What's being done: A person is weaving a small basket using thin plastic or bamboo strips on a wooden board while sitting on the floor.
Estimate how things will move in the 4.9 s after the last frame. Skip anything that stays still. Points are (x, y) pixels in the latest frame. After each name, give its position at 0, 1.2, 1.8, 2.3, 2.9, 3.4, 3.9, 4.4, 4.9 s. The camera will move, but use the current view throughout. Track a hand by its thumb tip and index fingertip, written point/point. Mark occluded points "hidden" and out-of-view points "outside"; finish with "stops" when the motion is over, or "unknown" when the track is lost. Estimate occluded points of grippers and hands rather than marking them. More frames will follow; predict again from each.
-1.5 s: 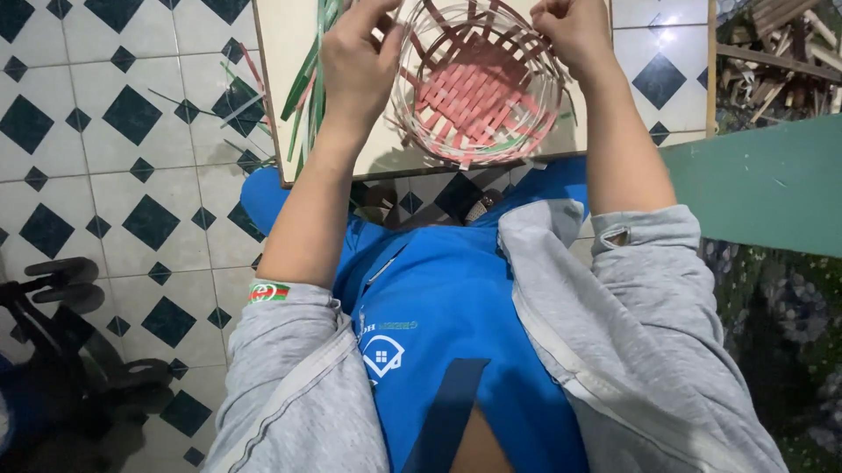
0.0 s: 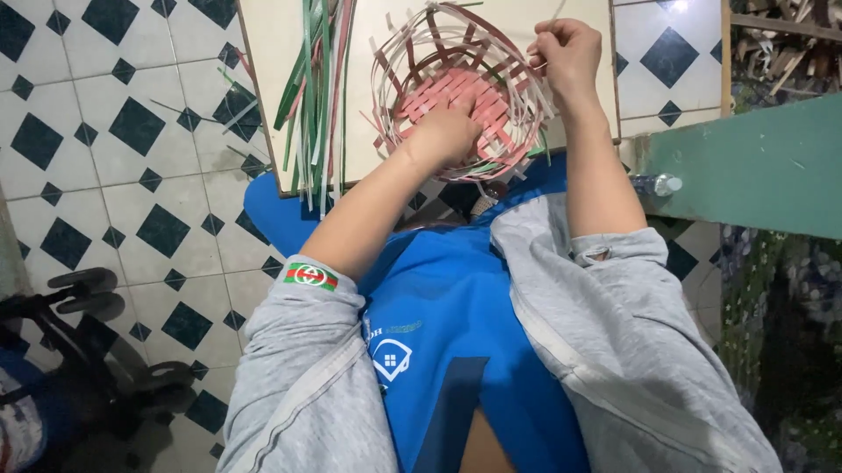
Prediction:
pink and white woven basket: (460, 95) (460, 102) (455, 102) (460, 97) (478, 95) (486, 87) (487, 86) (491, 86) (495, 86)
long white weaving strip: (537, 55) (432, 73) (358, 99) (383, 104) (468, 70) (464, 67) (459, 68) (414, 90) (413, 93)
left hand: (458, 142)/(482, 130) (385, 173)/(397, 159) (370, 158)/(370, 139) (376, 175)/(380, 165) (441, 160)/(435, 140) (430, 152)/(427, 142) (438, 155)/(435, 147) (438, 155)/(431, 150) (419, 141)/(426, 150)
right hand: (541, 36)/(534, 31) (537, 21)/(525, 24) (427, 155)/(422, 150) (414, 163)/(406, 159) (439, 174)/(447, 167) (429, 156)/(435, 148) (442, 162)/(442, 146) (460, 170)/(453, 152) (451, 167)/(449, 166)

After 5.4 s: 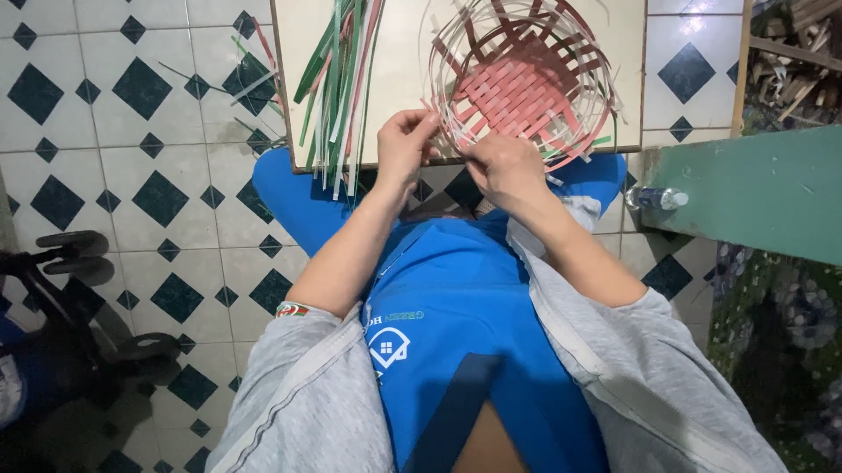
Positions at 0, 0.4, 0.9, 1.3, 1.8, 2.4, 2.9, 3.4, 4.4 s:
long white weaving strip: (432, 74) (426, 69) (432, 65) (420, 59) (414, 61) (413, 64) (454, 27) (455, 41) (479, 29)
left hand: (435, 112)/(428, 117) (446, 139)/(438, 140) (442, 142)/(434, 138) (443, 143)/(434, 140) (443, 146)/(432, 143) (445, 147)/(433, 148) (447, 146)/(431, 144) (447, 143)/(435, 135) (446, 138)/(440, 126)
right hand: (468, 161)/(464, 160) (466, 158)/(463, 152) (457, 150)/(455, 142) (453, 159)/(457, 154) (447, 150)/(445, 138) (446, 144)/(446, 138) (444, 139)/(447, 142) (447, 139)/(454, 142) (441, 127)/(443, 132)

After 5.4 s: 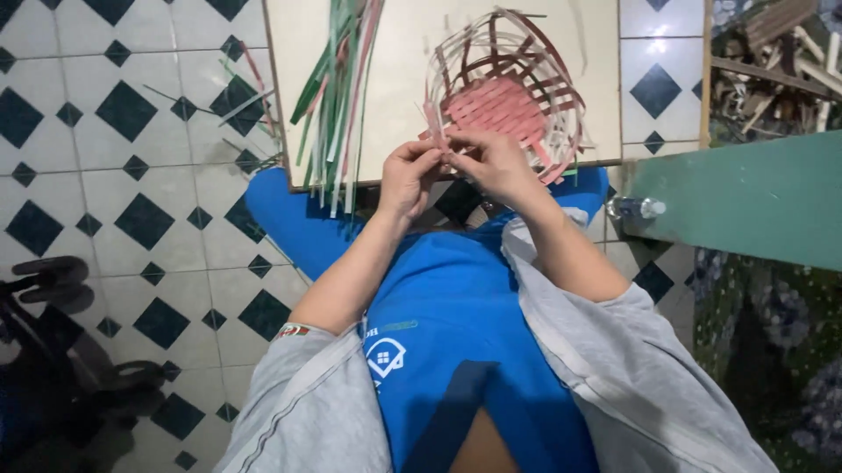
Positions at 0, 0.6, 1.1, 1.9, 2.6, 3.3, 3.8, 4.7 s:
pink and white woven basket: (504, 100) (506, 97) (509, 91) (503, 99) (476, 129) (475, 109) (463, 107) (459, 112)
long white weaving strip: (437, 85) (464, 86) (445, 79) (486, 55) (443, 53) (432, 8) outside (578, 114)
left hand: (441, 151)/(436, 145) (446, 148)/(427, 145) (447, 152)/(431, 147) (424, 142)/(419, 132) (399, 137)/(386, 115) (387, 103)/(380, 104) (378, 110)/(379, 93) (440, 25)/(443, 16)
right hand: (447, 159)/(441, 129) (454, 172)/(448, 165) (451, 151)/(453, 141) (437, 164)/(428, 153) (411, 182)/(396, 135) (412, 161)/(392, 122) (533, 165)/(545, 147) (483, 195)/(488, 186)

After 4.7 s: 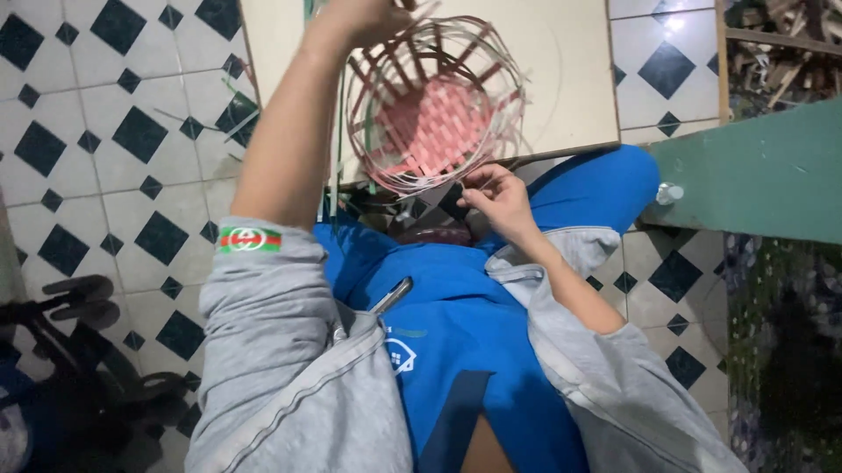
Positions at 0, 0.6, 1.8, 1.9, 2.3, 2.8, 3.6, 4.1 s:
pink and white woven basket: (434, 108) (445, 112) (451, 97) (452, 95) (445, 86) (438, 77) (451, 70) (459, 77)
long white weaving strip: (555, 99) (559, 105) (570, 52) (568, 52) (521, 41) (504, 45) (466, 79) (382, 47)
left hand: (406, 22)/(410, 13) (400, 43)/(417, 23) (404, 28)/outside (416, 36)/outside (453, 154)/(445, 139) (420, 137)/(449, 89) (448, 138)/(462, 82) (449, 135)/(440, 76)
right hand: (465, 190)/(471, 181) (513, 180)/(514, 162) (478, 97)/(479, 84) (482, 97)/(478, 84) (461, 90)/(461, 82) (508, 99)/(497, 97) (428, 140)/(424, 136) (333, 100)/(328, 98)

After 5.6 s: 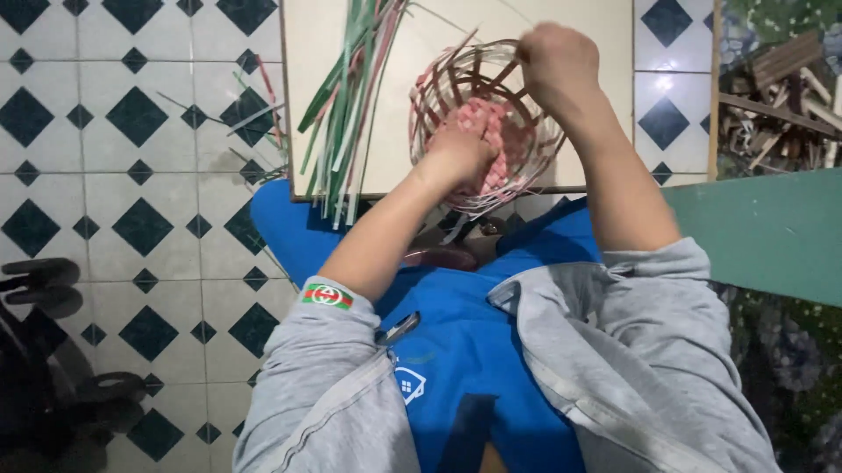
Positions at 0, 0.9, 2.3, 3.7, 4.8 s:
pink and white woven basket: (485, 127) (495, 121) (494, 123) (498, 124) (534, 133)
long white weaving strip: (503, 42) (515, 2) outside (506, 5) (477, 32)
left hand: (464, 181)/(479, 166) (462, 165)/(499, 149) (476, 181)/(503, 147) (491, 142)/(500, 121) (476, 98)/(473, 73)
right hand: (526, 60)/(515, 58) (541, 39)/(543, 28) (529, 68)/(532, 99) (514, 80)/(503, 84) (580, 72)/(628, 8)

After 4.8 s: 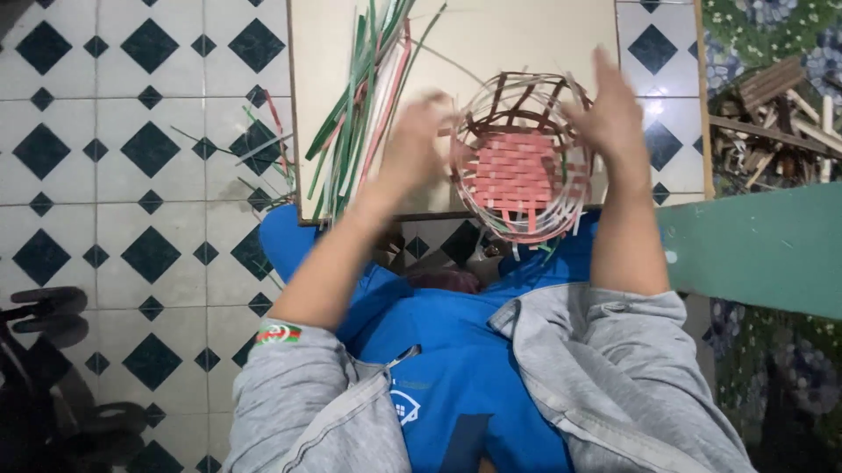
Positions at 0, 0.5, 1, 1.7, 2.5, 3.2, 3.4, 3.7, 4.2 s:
pink and white woven basket: (521, 158) (514, 159) (523, 150) (510, 162) (498, 155) (493, 146) (495, 148) stops
long white weaving strip: (460, 68) (494, 78) (468, 85) (480, 127) (511, 130) (465, 96) (475, 80) (534, 71) (542, 92)
left hand: (462, 126)/(459, 104) (487, 214)/(483, 220) (489, 189)/(496, 188) (446, 183)/(438, 149) (429, 172)/(429, 168) (442, 159)/(429, 137) (429, 169)/(430, 148) (431, 179)/(436, 166) (436, 178)/(442, 165)
right hand: (560, 101)/(600, 43) (517, 16)/(520, 20) (504, 64)/(497, 59) (503, 111)/(514, 105) (471, 222)/(467, 209) (484, 208)/(482, 193) (478, 212)/(474, 199) (473, 217)/(468, 204) (470, 221)/(464, 212)

